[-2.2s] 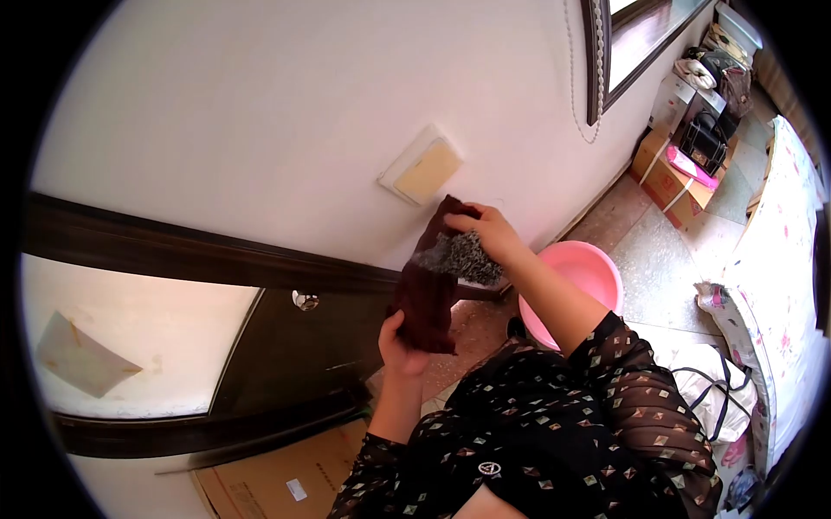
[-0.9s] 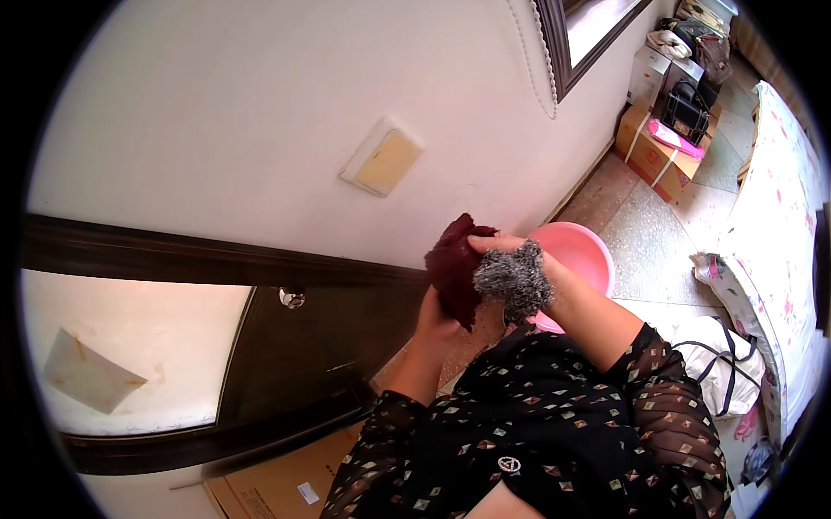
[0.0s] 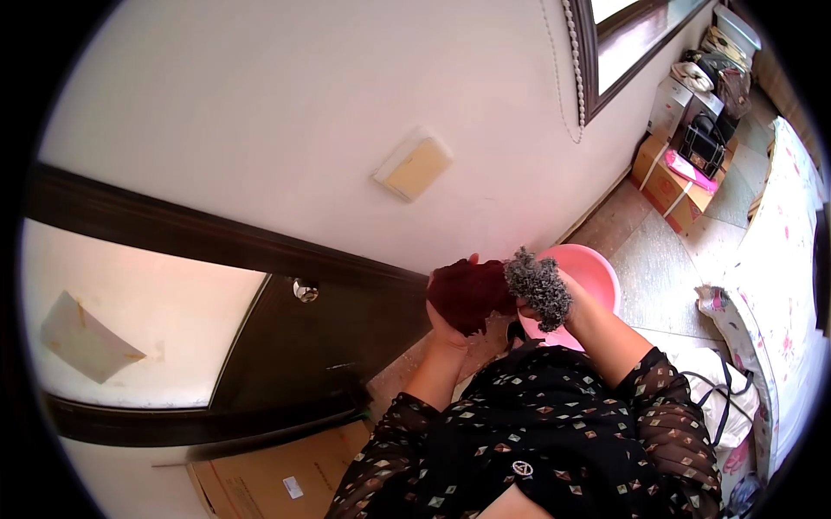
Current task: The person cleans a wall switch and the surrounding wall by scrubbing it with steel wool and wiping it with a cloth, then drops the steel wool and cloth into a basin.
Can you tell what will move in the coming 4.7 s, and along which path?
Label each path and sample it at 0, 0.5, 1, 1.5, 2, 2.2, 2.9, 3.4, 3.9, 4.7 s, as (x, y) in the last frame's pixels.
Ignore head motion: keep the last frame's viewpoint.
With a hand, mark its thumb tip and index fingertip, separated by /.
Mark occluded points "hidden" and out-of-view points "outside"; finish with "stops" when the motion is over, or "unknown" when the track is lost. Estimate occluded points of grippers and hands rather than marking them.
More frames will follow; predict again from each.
dark red cloth: (467, 295) (466, 255) (473, 241) (473, 246) (465, 229) (466, 224) (453, 215) (453, 219) (450, 218) (447, 232)
gray steel wool scrubber: (539, 287) (532, 295) (536, 265) (537, 256) (551, 250) (556, 250) (571, 236) (539, 232) (506, 225) (417, 200)
left hand: (467, 279)/(478, 266) (433, 255)/(457, 233) (433, 253)/(451, 228) (432, 238)/(464, 224) (427, 219)/(455, 201) (431, 220)/(463, 203) (429, 205)/(436, 204) (420, 199)/(434, 202) stops
right hand: (526, 255)/(510, 258) (508, 249)/(497, 234) (504, 229)/(491, 224) (501, 253)/(487, 243) (518, 231)/(502, 219) (531, 202)/(514, 213) (589, 184)/(543, 205) (547, 194)/(514, 202) (505, 195)/(493, 189) (417, 201)/(409, 195)

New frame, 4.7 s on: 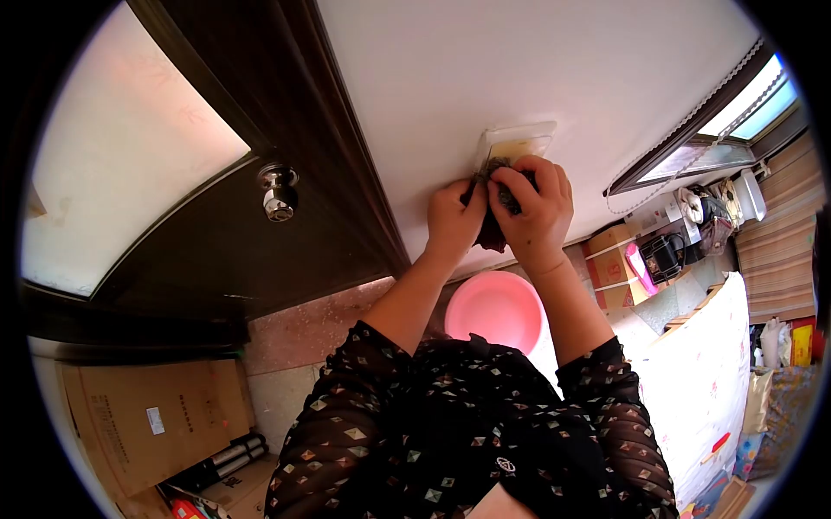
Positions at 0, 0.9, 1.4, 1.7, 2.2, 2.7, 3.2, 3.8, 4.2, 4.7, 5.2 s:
gray steel wool scrubber: (504, 184) (502, 174) (505, 175) (508, 168) (505, 174) (553, 159) (508, 170) (511, 167) (515, 162) (550, 160) (511, 164)
right hand: (499, 184)/(503, 175) (497, 177)/(500, 167) (502, 170)/(506, 164) (503, 174)/(505, 168) (503, 176)/(504, 170) (543, 162)/(552, 156) (505, 169)/(511, 157) (511, 164)/(517, 157) (522, 157)/(529, 150) (543, 157)/(552, 151) (514, 159)/(522, 153)

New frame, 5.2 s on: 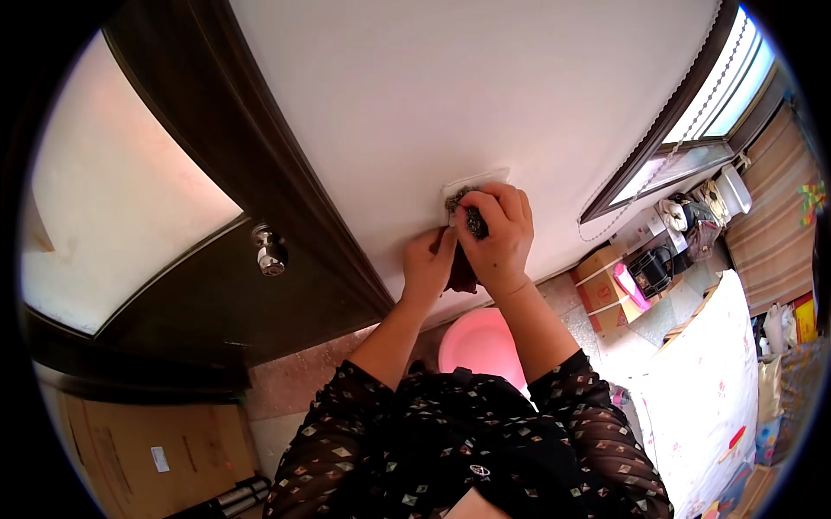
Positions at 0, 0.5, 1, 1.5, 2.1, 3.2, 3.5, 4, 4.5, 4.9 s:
gray steel wool scrubber: (469, 213) (518, 197) (471, 210) (497, 205) (534, 221) (509, 195) (501, 202) (523, 198) (537, 224) (516, 206)
right hand: (472, 208)/(477, 202) (509, 194)/(516, 190) (469, 209)/(475, 201) (493, 202)/(498, 197) (532, 213)/(537, 208) (502, 192)/(507, 190) (498, 195)/(505, 195) (515, 193)/(523, 191) (535, 210)/(541, 207) (513, 195)/(519, 189)

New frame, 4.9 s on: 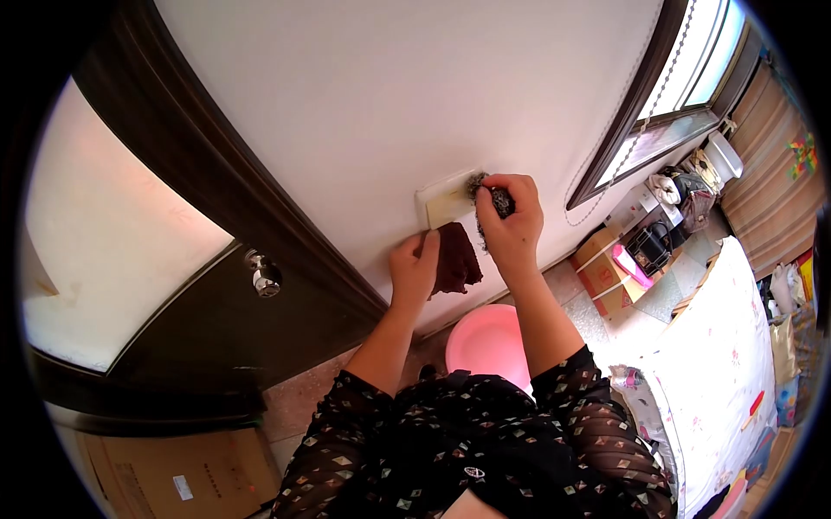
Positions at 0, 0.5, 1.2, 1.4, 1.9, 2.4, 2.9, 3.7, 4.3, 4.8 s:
dark red cloth: (456, 258) (455, 259) (455, 259) (454, 259) (454, 260) (447, 261) (450, 260) (440, 275) (445, 272) (452, 264)
gray steel wool scrubber: (491, 201) (491, 211) (492, 214) (500, 221) (501, 234) (489, 240) (506, 249) (446, 209) (461, 194) (481, 191)
right hand: (487, 191)/(492, 183) (486, 197)/(492, 193) (486, 202)/(491, 197) (496, 206)/(501, 203) (497, 220)/(501, 216) (506, 208)/(491, 205) (515, 267)/(512, 211) (449, 230)/(461, 198) (461, 210)/(482, 185) (476, 207)/(497, 186)

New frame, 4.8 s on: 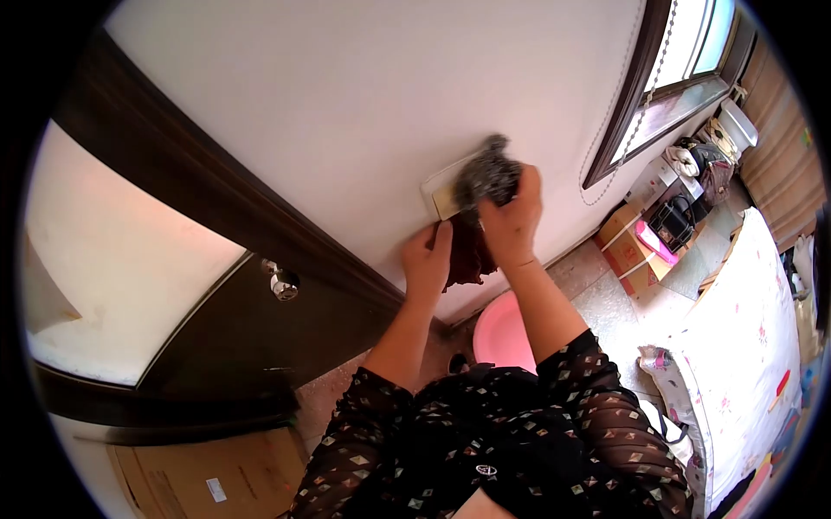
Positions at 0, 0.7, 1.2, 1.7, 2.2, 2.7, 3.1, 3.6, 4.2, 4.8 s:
dark red cloth: (467, 253) (463, 267) (440, 294) (451, 296) (452, 301) (438, 307) (429, 307) (425, 310) (426, 313) (398, 335)
gray steel wool scrubber: (488, 176) (547, 208) (507, 249) (516, 262) (528, 208) (520, 166) (500, 192) (500, 188) (505, 211) (421, 217)
left hand: (445, 226)/(448, 233) (450, 235)/(450, 240) (440, 260)/(432, 262) (459, 275)/(446, 241) (454, 280)/(442, 240) (433, 283)/(424, 251) (424, 282)/(415, 253) (419, 285)/(410, 256) (421, 289)/(408, 260) (391, 310)/(380, 285)
right hand: (485, 194)/(504, 170) (533, 213)/(557, 201) (519, 265)/(520, 232) (518, 281)/(532, 231) (530, 225)/(534, 187) (521, 186)/(533, 156) (506, 207)/(515, 183) (508, 204)/(512, 178) (510, 221)/(516, 196) (436, 233)/(431, 205)

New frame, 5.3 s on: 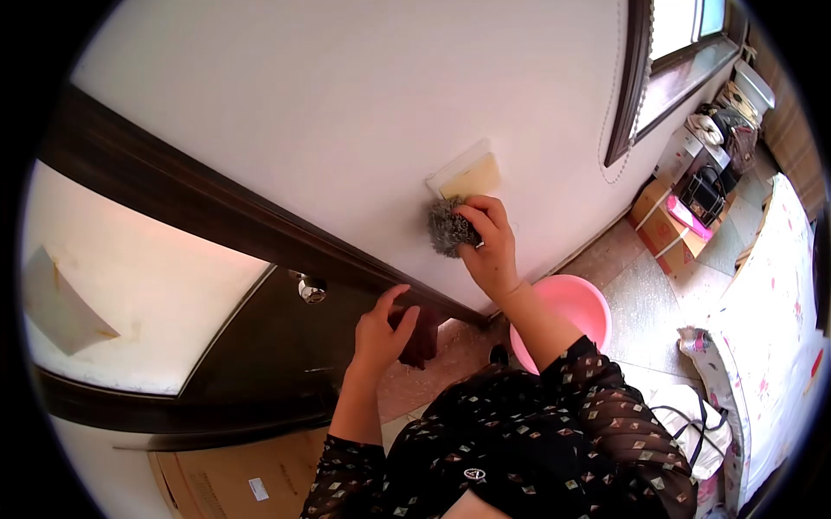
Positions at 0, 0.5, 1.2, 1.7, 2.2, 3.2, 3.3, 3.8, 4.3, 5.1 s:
dark red cloth: (419, 335) (430, 313) (433, 309) (419, 327) (405, 324) (401, 334) (403, 335) (410, 335) (410, 330) (415, 321)
gray steel wool scrubber: (452, 226) (490, 250) (487, 244) (471, 223) (477, 232) (462, 222) (478, 224) (471, 225) (473, 214) (503, 205)
left hand: (413, 312)/(405, 289) (423, 289)/(431, 244) (428, 281)/(434, 235) (412, 301)/(417, 258) (404, 303)/(411, 266) (390, 310)/(397, 275) (395, 311)/(399, 274) (401, 308)/(407, 275) (402, 304)/(407, 270) (405, 296)/(412, 262)
right hand: (468, 246)/(459, 216) (508, 262)/(500, 238) (499, 261)/(492, 234) (469, 223)/(489, 204) (473, 223)/(485, 218) (460, 215)/(470, 211) (474, 223)/(483, 219) (473, 221)/(483, 216) (474, 213)/(493, 199) (500, 205)/(519, 193)

